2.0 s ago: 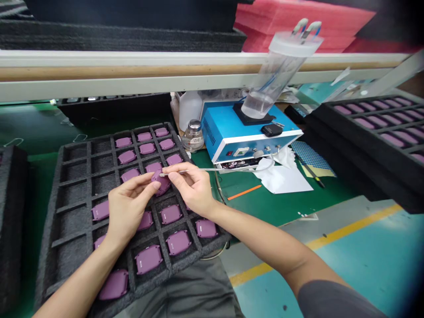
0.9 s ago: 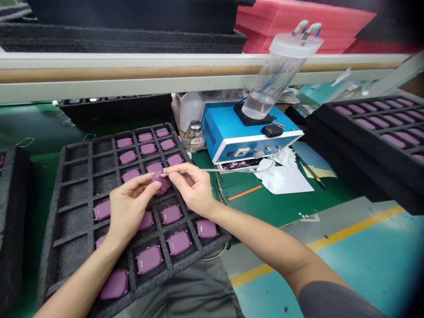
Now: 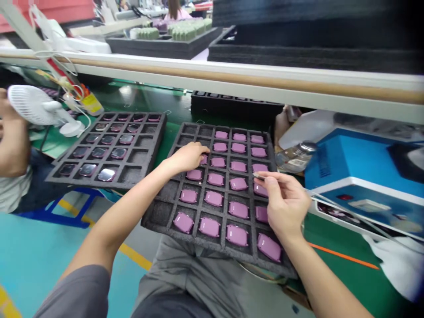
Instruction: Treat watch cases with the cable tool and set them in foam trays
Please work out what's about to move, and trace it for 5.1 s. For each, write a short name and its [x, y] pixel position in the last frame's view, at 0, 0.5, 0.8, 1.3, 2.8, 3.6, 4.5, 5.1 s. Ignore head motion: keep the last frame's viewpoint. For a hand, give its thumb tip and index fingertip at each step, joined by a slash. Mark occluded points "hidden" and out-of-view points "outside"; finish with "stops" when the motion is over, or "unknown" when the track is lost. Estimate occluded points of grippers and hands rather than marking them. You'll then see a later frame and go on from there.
metal-tipped cable tool: [261, 177] [257, 179] [256, 176] [275, 169] [270, 167] [273, 164] stops
purple watch case: [154, 117] [160, 116] [165, 115] [257, 166] [251, 164] [253, 161] stops
right hand: [267, 176]/[261, 176] [264, 177]/[260, 177] [265, 176]/[260, 176] [281, 171]/[275, 169] [277, 170]/[273, 168] [278, 166]/[273, 164] stops

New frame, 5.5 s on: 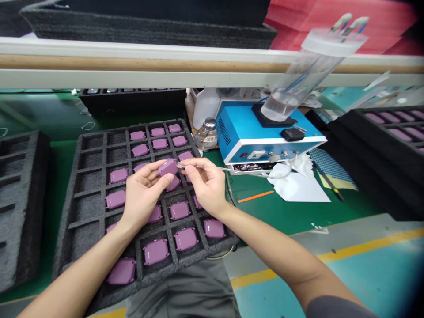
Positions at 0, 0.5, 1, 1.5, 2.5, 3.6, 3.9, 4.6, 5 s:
metal-tipped cable tool: [184, 166] [184, 165] [184, 165] [184, 172] [180, 186] [181, 172] stops
purple watch case: [168, 168] [168, 168] [168, 168] [168, 174] [118, 158] stops
purple watch case: outside outside outside outside outside [175, 173] stops
left hand: [177, 174]/[169, 160] [177, 174]/[169, 160] [177, 174]/[169, 160] [166, 175]/[164, 163] outside [181, 181]/[174, 169] [181, 181]/[175, 170] [182, 184]/[175, 170] [181, 180]/[173, 167]
right hand: [186, 167]/[183, 165] [187, 167]/[184, 165] [187, 167]/[183, 165] [186, 173]/[184, 171] [182, 183]/[183, 182] [185, 173]/[183, 170] [186, 173]/[184, 170] [186, 174]/[184, 170] [186, 170]/[183, 169]

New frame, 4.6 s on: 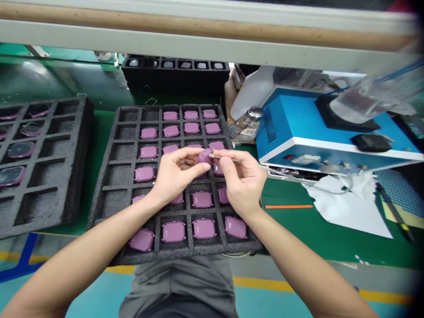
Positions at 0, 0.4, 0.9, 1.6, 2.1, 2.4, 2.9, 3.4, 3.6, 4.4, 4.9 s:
metal-tipped cable tool: [216, 156] [218, 154] [220, 152] [220, 151] [220, 151] [220, 151] [220, 152] [221, 151] [219, 152] [216, 163] [214, 170]
purple watch case: [205, 157] [208, 154] [209, 152] [209, 152] [208, 152] [208, 152] [207, 152] [207, 152] [204, 153] [150, 118] [150, 118]
purple watch case: [10, 175] [10, 175] [10, 175] [10, 175] [10, 175] [10, 175] [10, 175] [10, 175] [10, 175] [10, 175] [13, 185]
left hand: [215, 169]/[207, 153] [213, 165]/[206, 150] [213, 163]/[206, 149] [213, 162]/[205, 149] [213, 162]/[205, 149] [214, 163]/[205, 149] [214, 162]/[205, 149] [214, 162]/[205, 149] [213, 162]/[205, 150] [127, 128]/[136, 117] [14, 194]/[29, 177]
right hand: [222, 159]/[219, 155] [224, 155]/[219, 153] [224, 153]/[218, 151] [224, 153]/[218, 151] [223, 153]/[218, 151] [224, 153]/[218, 152] [223, 153]/[218, 152] [223, 153]/[218, 152] [223, 154]/[217, 153] [219, 164]/[216, 162] [221, 167]/[218, 166]

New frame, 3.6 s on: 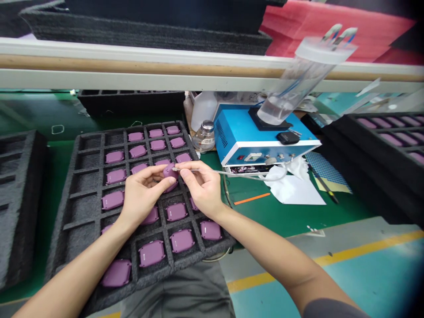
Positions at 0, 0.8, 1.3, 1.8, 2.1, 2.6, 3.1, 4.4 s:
metal-tipped cable tool: [180, 169] [181, 179] [180, 185] [182, 175] [185, 170] [181, 172] [181, 172] [183, 168]
purple watch case: [170, 171] [118, 143] stops
purple watch case: outside outside outside [119, 183] [173, 174] [173, 176] [173, 177] [173, 171]
left hand: [179, 178]/[172, 168] [94, 158]/[104, 146] outside [109, 181]/[115, 168] [175, 175]/[171, 166] [177, 180]/[172, 169] [176, 181]/[172, 169] [176, 176]/[170, 165]
right hand: [184, 170]/[180, 170] [183, 180]/[182, 178] [184, 182]/[184, 180] [187, 175]/[186, 174] [188, 170]/[185, 168] [186, 173]/[183, 170] [186, 173]/[184, 170] [185, 170]/[181, 168]

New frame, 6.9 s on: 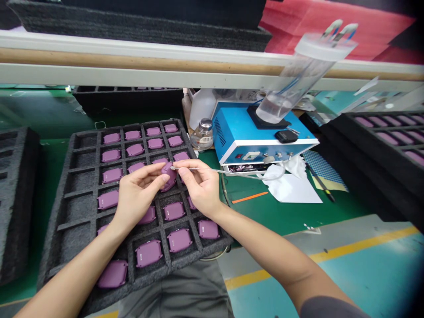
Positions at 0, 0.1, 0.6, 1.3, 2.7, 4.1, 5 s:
metal-tipped cable tool: [178, 168] [178, 168] [176, 170] [177, 184] [177, 171] [177, 167] [178, 168]
purple watch case: [168, 170] [168, 170] [166, 172] [75, 294] hidden hidden hidden
purple watch case: outside outside outside outside [167, 174] [168, 169] [168, 170]
left hand: [172, 175]/[166, 164] [173, 175]/[166, 164] [171, 173]/[166, 163] [40, 317]/[63, 286] [174, 180]/[168, 172] [173, 177]/[166, 169] [173, 177]/[166, 168]
right hand: [180, 169]/[176, 168] [180, 169]/[176, 168] [181, 169]/[177, 168] [179, 182]/[180, 179] [182, 172]/[179, 170] stops

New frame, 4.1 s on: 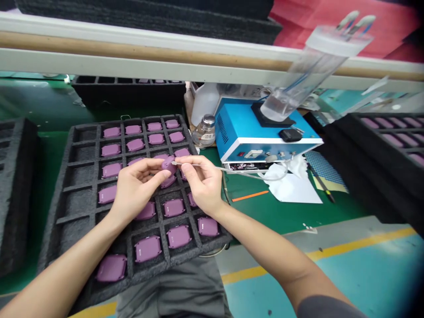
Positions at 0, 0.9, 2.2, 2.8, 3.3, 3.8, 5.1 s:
metal-tipped cable tool: [178, 163] [179, 164] [181, 163] [178, 175] [175, 180] [175, 182] [175, 171]
purple watch case: [168, 165] [169, 165] [170, 165] [94, 204] [68, 259] [68, 259] hidden
purple watch case: outside outside outside outside outside outside [166, 174]
left hand: [174, 174]/[167, 165] [174, 173]/[167, 164] [173, 173]/[166, 164] [90, 205]/[106, 197] outside/[7, 204] outside [172, 182]/[163, 176]
right hand: [183, 165]/[179, 163] [182, 165]/[179, 164] [183, 164]/[178, 162] [183, 175]/[181, 172] [179, 181]/[180, 178] [177, 181]/[179, 178] [180, 173]/[177, 169]

